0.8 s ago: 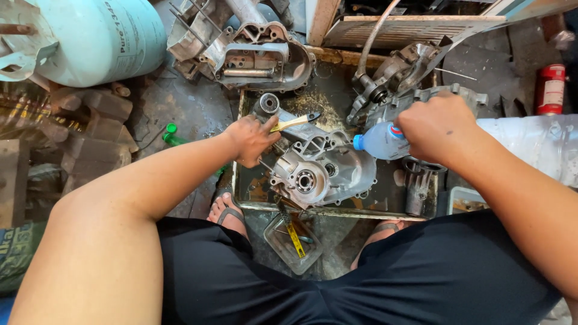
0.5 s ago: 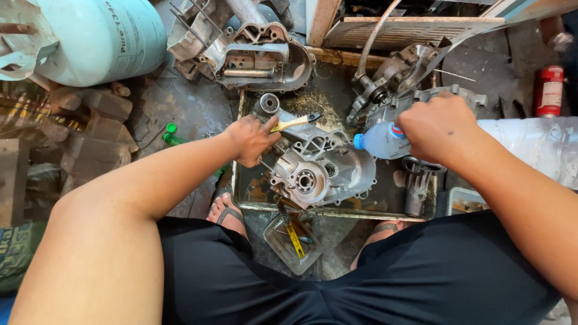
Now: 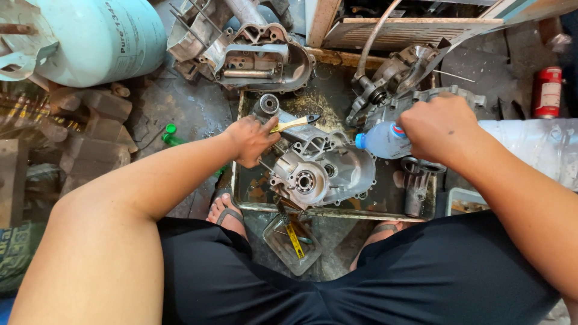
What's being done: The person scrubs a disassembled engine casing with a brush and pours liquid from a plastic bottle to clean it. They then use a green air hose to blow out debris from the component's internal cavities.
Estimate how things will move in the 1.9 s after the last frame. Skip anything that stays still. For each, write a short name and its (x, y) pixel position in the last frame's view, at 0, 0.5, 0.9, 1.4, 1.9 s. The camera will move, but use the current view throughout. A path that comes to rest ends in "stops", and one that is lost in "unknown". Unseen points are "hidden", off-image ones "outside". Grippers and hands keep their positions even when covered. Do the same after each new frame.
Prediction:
clear plastic bottle with blue cap: (386, 140) (391, 133) (394, 131) (394, 131) (385, 137)

